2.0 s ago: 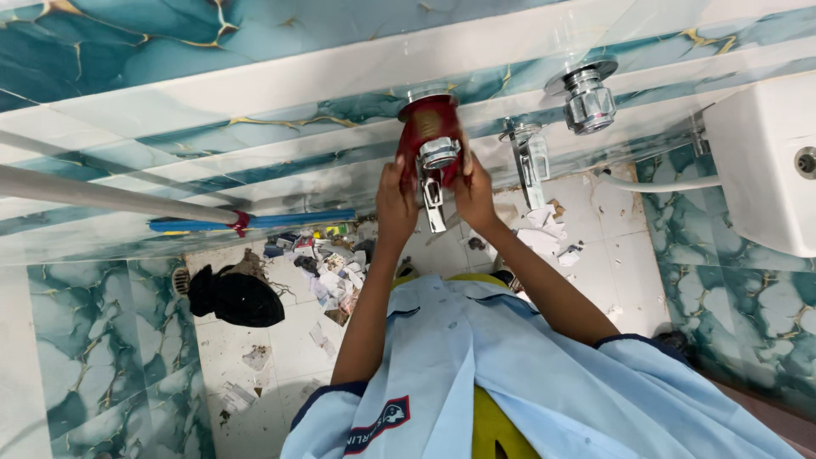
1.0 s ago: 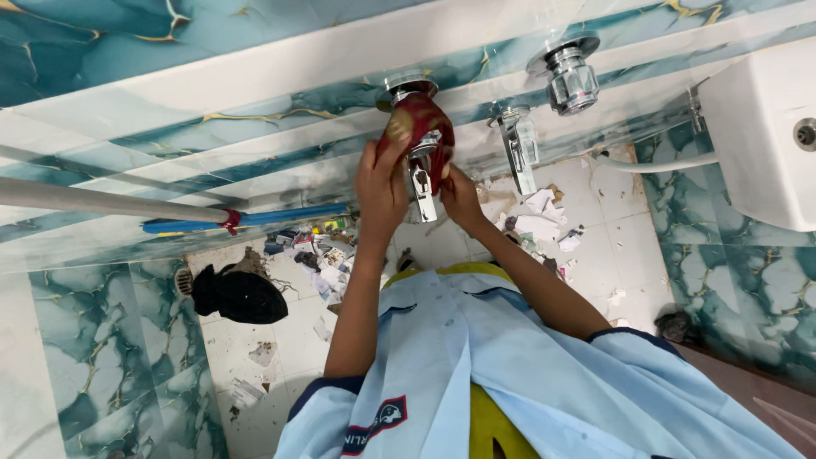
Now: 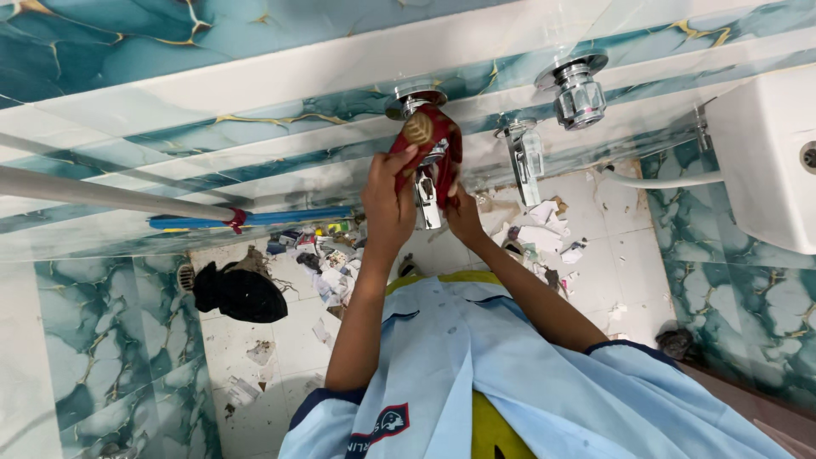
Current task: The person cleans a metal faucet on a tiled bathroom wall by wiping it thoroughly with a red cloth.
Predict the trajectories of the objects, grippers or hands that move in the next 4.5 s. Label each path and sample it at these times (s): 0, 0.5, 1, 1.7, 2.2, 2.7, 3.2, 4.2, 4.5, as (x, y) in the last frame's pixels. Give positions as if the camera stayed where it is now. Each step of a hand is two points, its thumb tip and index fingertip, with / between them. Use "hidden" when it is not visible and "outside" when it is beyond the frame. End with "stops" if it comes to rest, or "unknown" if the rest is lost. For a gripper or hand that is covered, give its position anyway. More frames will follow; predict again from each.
red patterned cloth: (423, 133) (417, 127) (412, 127) (508, 150) (547, 98) (545, 122) (545, 98) (539, 95) (545, 103)
left hand: (403, 184)/(405, 165) (393, 180)/(390, 164) (379, 179)/(376, 165) (499, 127)/(521, 101) (509, 147)/(510, 136) (499, 121)/(507, 111) (499, 145)/(506, 136) (499, 153)/(503, 142) (518, 143)/(526, 132)
right hand: (450, 194)/(440, 172) (444, 193)/(441, 171) (449, 183)/(445, 157) (535, 214)/(528, 193) (561, 146)/(559, 135) (563, 136)/(558, 121) (565, 141)/(564, 127) (564, 135)/(564, 121) (544, 161)/(540, 155)

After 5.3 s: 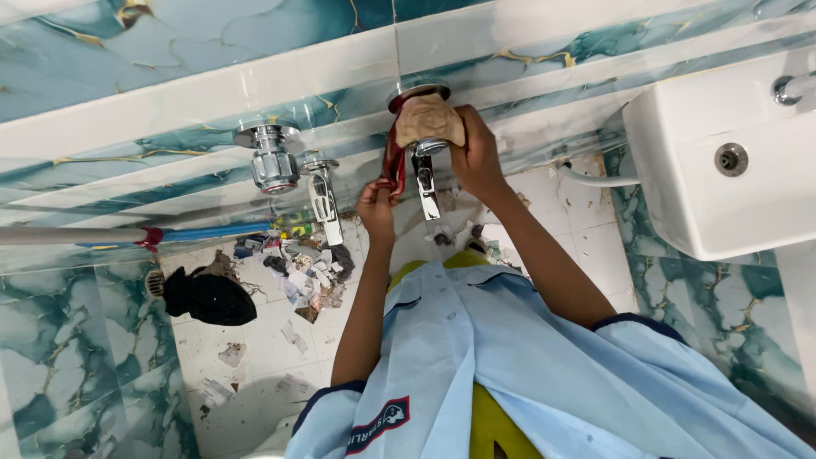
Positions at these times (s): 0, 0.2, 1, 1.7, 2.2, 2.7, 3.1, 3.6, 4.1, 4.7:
left hand: (386, 185)/(388, 179) (397, 157)/(400, 148) (395, 181)/(398, 176) (386, 151)/(386, 146) (389, 153)/(391, 145) (388, 158)/(392, 149) (388, 172)/(391, 166) (392, 177)/(394, 170) (390, 176)/(392, 170) (388, 166)/(390, 160)
right hand: (455, 139)/(457, 133) (440, 175)/(441, 171) (458, 140)/(455, 126) (441, 172)/(442, 159) (444, 178)/(442, 172) (440, 182)/(438, 169) (450, 158)/(447, 144) (452, 154)/(450, 133) (451, 140)/(450, 131) (443, 160)/(441, 150)

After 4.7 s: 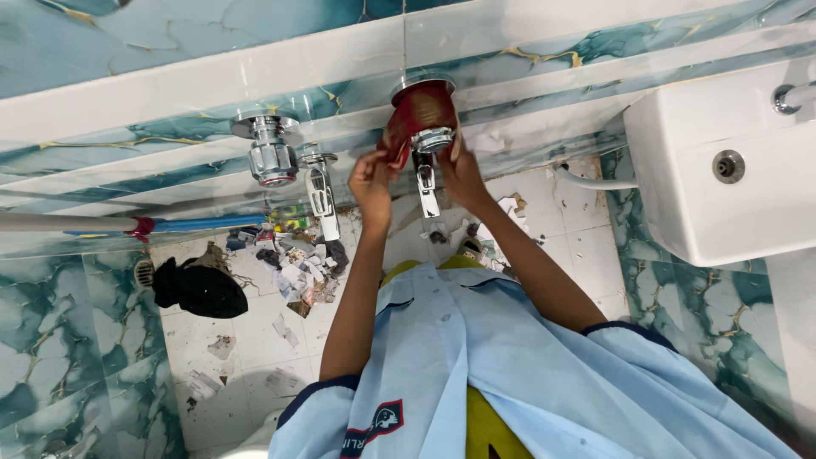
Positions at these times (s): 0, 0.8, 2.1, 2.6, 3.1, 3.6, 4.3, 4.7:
red patterned cloth: (421, 112) (424, 108) (421, 112) (416, 107) (422, 117) (423, 121) (419, 114) (429, 162)
left hand: (387, 159)/(389, 153) (396, 164)/(399, 158) (385, 156)/(385, 150) (376, 156)/(378, 148) (389, 174)/(391, 169) (394, 188)/(396, 183) (405, 133)/(405, 102) (417, 176)/(423, 160)
right hand: (442, 155)/(441, 144) (448, 154)/(448, 139) (442, 164)/(440, 158) (444, 155)/(444, 141) (449, 149)/(446, 134) (452, 146)/(452, 126) (441, 116)/(429, 94) (461, 166)/(449, 158)

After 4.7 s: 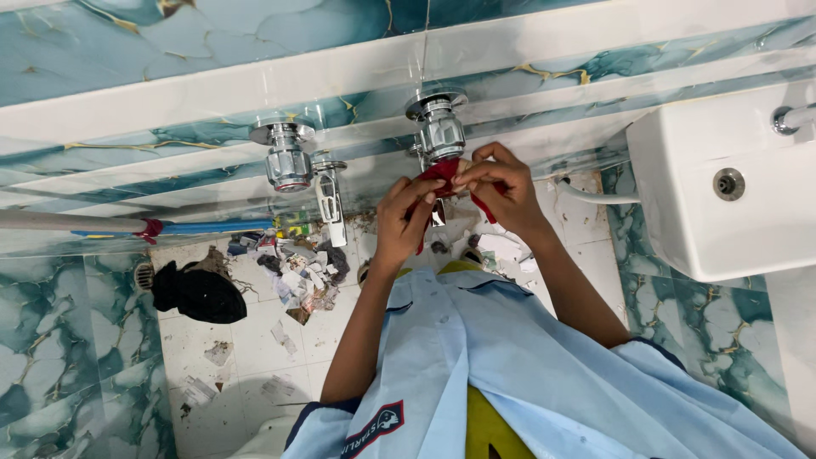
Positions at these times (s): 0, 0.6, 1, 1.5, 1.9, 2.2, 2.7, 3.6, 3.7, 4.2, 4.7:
red patterned cloth: (441, 176) (430, 181) (426, 173) (429, 171) (422, 167) (429, 176) (418, 164) (431, 193) (424, 172) (419, 192) (430, 210)
left hand: (429, 190)/(435, 174) (419, 190)/(415, 173) (418, 181)/(415, 168) (428, 175)/(419, 171) (426, 172)/(415, 169) (428, 183)/(418, 183) (421, 168)/(415, 171) (426, 187)/(421, 192) (423, 169)/(417, 176) (422, 195)/(414, 195) (430, 207)/(418, 212)
right hand: (471, 180)/(460, 173) (453, 198)/(447, 166) (444, 188)/(442, 169) (440, 172)/(441, 170) (440, 171)/(441, 170) (438, 180)/(437, 173) (434, 168)/(433, 171) (440, 191)/(438, 181) (436, 173)/(434, 169) (438, 194)/(437, 184) (443, 210)/(440, 199)

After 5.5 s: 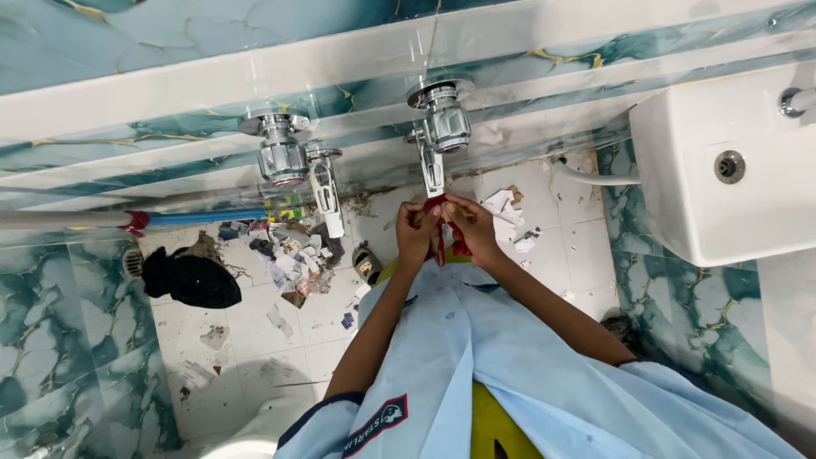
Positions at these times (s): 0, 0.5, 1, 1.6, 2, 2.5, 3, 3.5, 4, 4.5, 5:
red patterned cloth: (435, 205) (424, 187) (366, 202) (316, 205) (310, 244) (310, 204) (317, 203) (313, 221) (331, 237) (332, 232) (330, 229)
left hand: (436, 203)/(425, 205) (429, 180)/(416, 181) (371, 207)/(349, 208) (313, 188)/(297, 189) (306, 195)/(296, 197) (314, 207)/(300, 212) (314, 200)/(300, 206) (306, 165)/(296, 173) (316, 208)/(308, 215) (327, 229)/(320, 232) (328, 221)/(318, 225)
right hand: (450, 206)/(446, 197) (446, 183)/(443, 175) (392, 217)/(390, 196) (333, 195)/(332, 185) (318, 200)/(321, 198) (322, 208)/(321, 197) (330, 201)/(331, 189) (323, 173)/(318, 171) (331, 211)/(330, 201) (337, 234)/(338, 221) (335, 224)/(336, 212)

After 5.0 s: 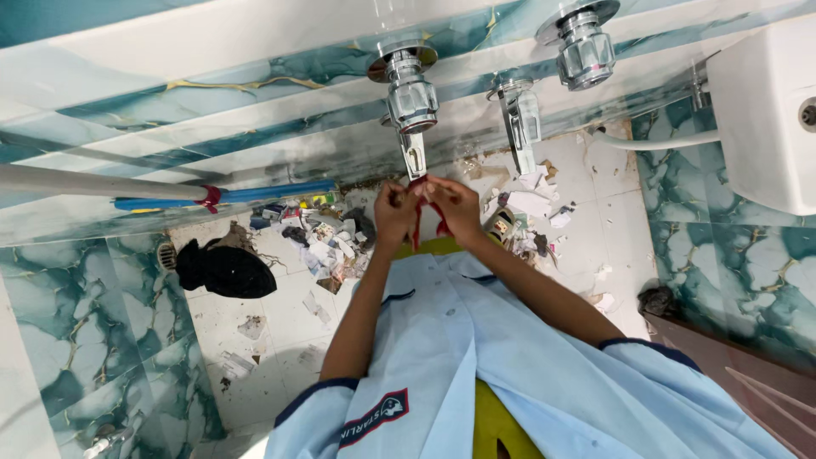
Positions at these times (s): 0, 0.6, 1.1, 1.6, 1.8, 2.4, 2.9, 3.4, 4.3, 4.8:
red patterned cloth: (418, 189) (426, 211) (402, 145) (405, 152) (417, 195) (404, 90) (401, 83) (399, 87) (400, 90) (394, 97)
left hand: (413, 181)/(402, 187) (407, 174)/(403, 182) (409, 146)/(386, 157) (416, 157)/(396, 157) (402, 223)/(393, 195) (383, 157)/(372, 132) (387, 157)/(378, 132) (387, 161)/(371, 139) (386, 167)/(375, 152) (385, 175)/(377, 158)
right hand: (428, 181)/(425, 170) (427, 176)/(422, 166) (418, 151)/(417, 131) (425, 152)/(420, 135) (448, 188)/(436, 175) (446, 118)/(444, 82) (447, 104)/(435, 74) (450, 108)/(440, 88) (447, 121)/(440, 99) (445, 116)/(438, 97)

